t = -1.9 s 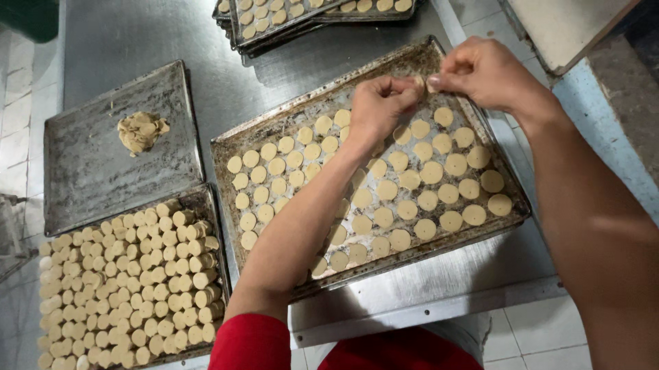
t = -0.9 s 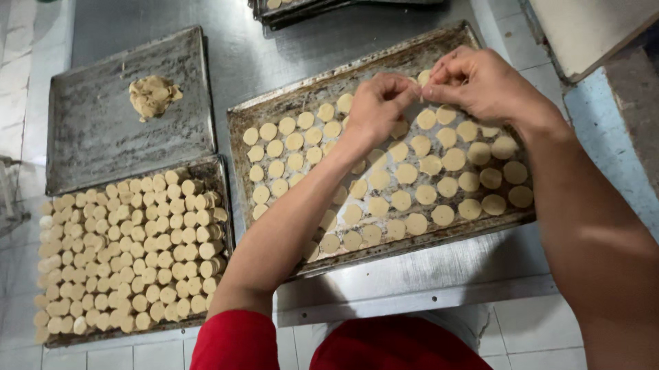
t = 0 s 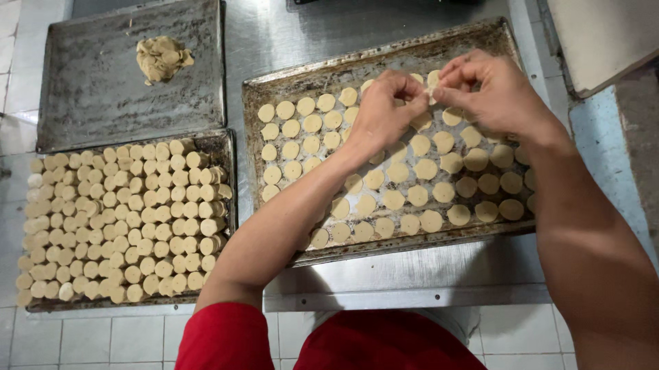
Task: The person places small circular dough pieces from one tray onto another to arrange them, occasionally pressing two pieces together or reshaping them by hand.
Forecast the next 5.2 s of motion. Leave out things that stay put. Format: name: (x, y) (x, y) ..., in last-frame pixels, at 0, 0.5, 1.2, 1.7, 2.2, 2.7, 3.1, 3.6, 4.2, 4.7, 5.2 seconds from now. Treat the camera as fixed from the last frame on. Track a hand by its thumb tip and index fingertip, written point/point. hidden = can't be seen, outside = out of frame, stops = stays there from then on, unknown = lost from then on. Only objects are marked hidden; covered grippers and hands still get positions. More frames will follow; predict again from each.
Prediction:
small stack of dough rounds: (427, 94) (421, 82) (462, 96) hidden hidden hidden hidden hidden hidden hidden hidden
small stack of dough rounds: hidden hidden hidden hidden hidden (251, 96) (250, 91) (265, 89) (290, 82) (309, 80) (339, 74)
left hand: (426, 100)/(419, 103) (418, 83)/(417, 85) (462, 100)/(461, 99) (280, 74)/(280, 74) (230, 151)/(226, 148) (260, 100)/(254, 82) (259, 95)/(254, 78) (274, 90)/(270, 76) (296, 87)/(293, 68) (314, 84)/(314, 69) (342, 78)/(342, 65)
right hand: (441, 97)/(446, 100) (451, 101)/(459, 99) (502, 89)/(512, 81) (476, 90)/(482, 86) (426, 81)/(432, 70) (275, 90)/(278, 85) (280, 83)/(288, 83) (294, 80)/(303, 82) (318, 81)/(331, 79) (332, 83)/(345, 81) (352, 77)/(366, 75)

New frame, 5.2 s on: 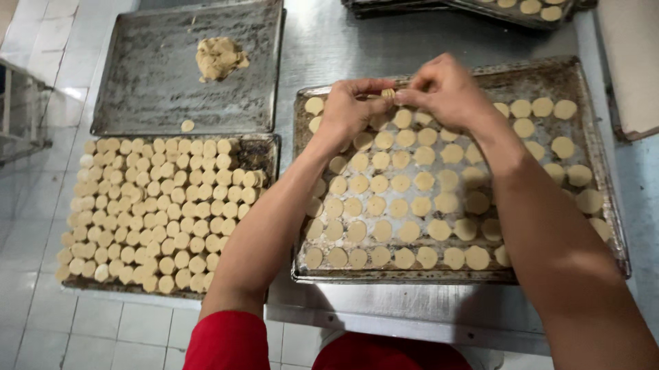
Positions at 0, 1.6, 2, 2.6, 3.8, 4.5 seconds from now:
small stack of dough rounds: hidden hidden hidden (433, 72) (522, 78) (527, 116)
left hand: (393, 100)/(394, 86) (413, 97)/(411, 82) (262, 174)/(253, 171) (443, 82)/(446, 58) (535, 84)/(539, 62) (536, 127)/(548, 105)
right hand: (401, 98)/(415, 98) (494, 79)/(513, 76) unknown

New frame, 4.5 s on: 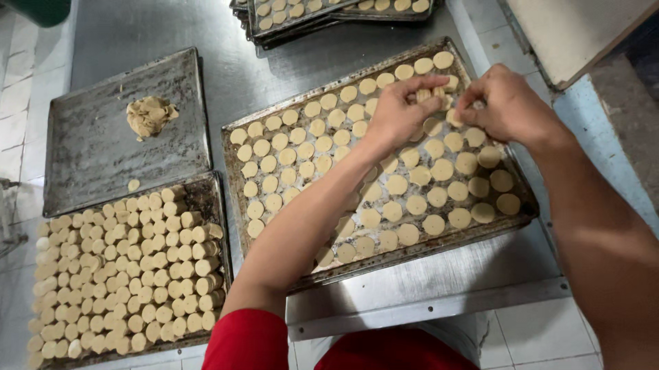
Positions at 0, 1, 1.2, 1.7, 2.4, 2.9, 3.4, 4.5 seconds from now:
metal baking tray with spaced dough rounds: (375, 166) (375, 166) (375, 166) (393, 160) outside (349, 10) hidden hidden
small stack of dough rounds: (428, 96) (371, 120) (238, 198) (207, 226) (230, 225) (263, 236) (253, 294) hidden
left hand: (438, 103)/(444, 81) (374, 126)/(376, 110) (253, 200)/(245, 182) (209, 227)/(201, 213) (229, 224)/(228, 207) (261, 234)/(269, 229) (268, 284)/(267, 286) (273, 272)/(272, 258)
right hand: (456, 119)/(463, 112) (482, 115)/(506, 116) (526, 169)/(540, 169) (587, 181)/(584, 159) outside (395, 146)/(395, 135) (278, 268)/(282, 267) (326, 250)/(333, 246)

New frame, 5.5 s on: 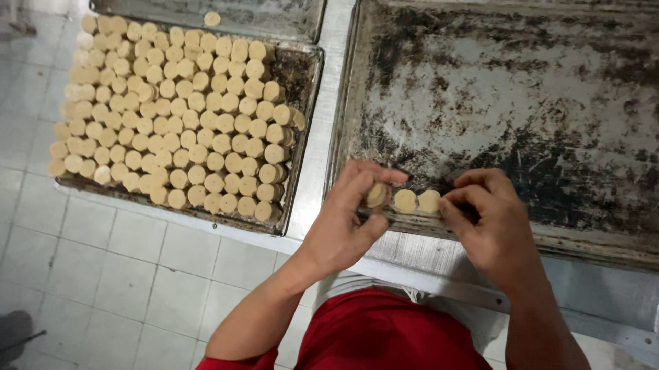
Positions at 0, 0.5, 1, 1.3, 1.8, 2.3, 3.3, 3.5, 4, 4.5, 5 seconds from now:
small stack of dough rounds: (377, 194) (417, 208) (427, 215) (439, 216) (464, 217) (499, 220) (571, 230) hidden hidden hidden hidden
small stack of dough rounds: hidden hidden hidden hidden hidden hidden hidden hidden hidden (278, 98) (320, 139)
left hand: (385, 214)/(402, 177) (417, 226)/(422, 197) (428, 229)/(435, 203) (436, 227)/(446, 205) (461, 228)/(472, 209) (491, 233)/(491, 210) (556, 241)/(567, 231) (550, 240)/(568, 225) (297, 104)/(289, 104) (288, 108)/(289, 78) (332, 155)/(327, 119)
right hand: (444, 205)/(451, 200) (431, 226)/(431, 221) (447, 220)/(453, 214) (453, 225)/(464, 217) (479, 228)/(492, 219) (511, 238)/(521, 229) (588, 238)/(591, 233) (589, 238)/(606, 238) (565, 209)/(576, 200) (501, 168)/(510, 152) (341, 142)/(345, 138)

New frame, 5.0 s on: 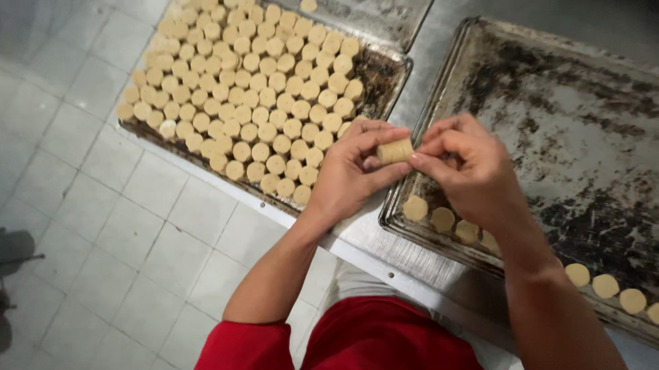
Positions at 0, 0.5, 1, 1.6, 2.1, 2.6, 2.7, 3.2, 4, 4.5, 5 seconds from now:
small stack of dough rounds: (394, 151) (391, 174) (397, 191) (431, 194) (455, 208) (473, 212) (475, 214) (500, 225) (558, 245) (608, 256) (625, 263)
left hand: (403, 169)/(406, 132) (413, 190)/(412, 170) (417, 196)/(418, 186) (442, 214)/(451, 187) (465, 222)/(478, 198) (484, 230)/(495, 207) (488, 232)/(499, 209) (510, 238)/(509, 221) (572, 259)/(569, 255) (596, 272)/(614, 248) (609, 270)/(606, 266)
right hand: (416, 159)/(419, 157) (437, 185)/(437, 187) (436, 191)/(441, 191) (455, 209)/(457, 208) (485, 220)/(488, 222) (497, 227)/(500, 224) (498, 231)/(502, 229) (525, 241)/(528, 237) (585, 267)/(594, 274) (620, 279)/(625, 278) (631, 285)/(638, 291)

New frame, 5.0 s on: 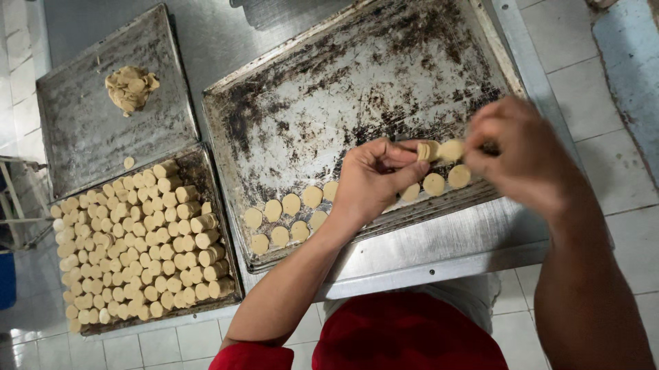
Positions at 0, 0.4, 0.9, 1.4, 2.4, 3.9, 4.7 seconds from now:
small stack of dough rounds: (425, 152) (455, 133) (482, 133) (494, 151) hidden hidden hidden
small clump of dough rounds: hidden hidden hidden hidden hidden (274, 198) (251, 210)
left hand: (422, 165)/(417, 165) (456, 152)/(454, 151) (473, 145)/(475, 140) (489, 165)/(489, 159) (471, 171)/(467, 165) (256, 210)/(263, 200) (247, 215)/(247, 209)
right hand: (458, 158)/(467, 156) (482, 145)/(498, 143) (501, 143)/(510, 139) (518, 162)/(522, 154) (516, 154)/(529, 149) (279, 189)/(288, 180) (494, 178)/(499, 156)

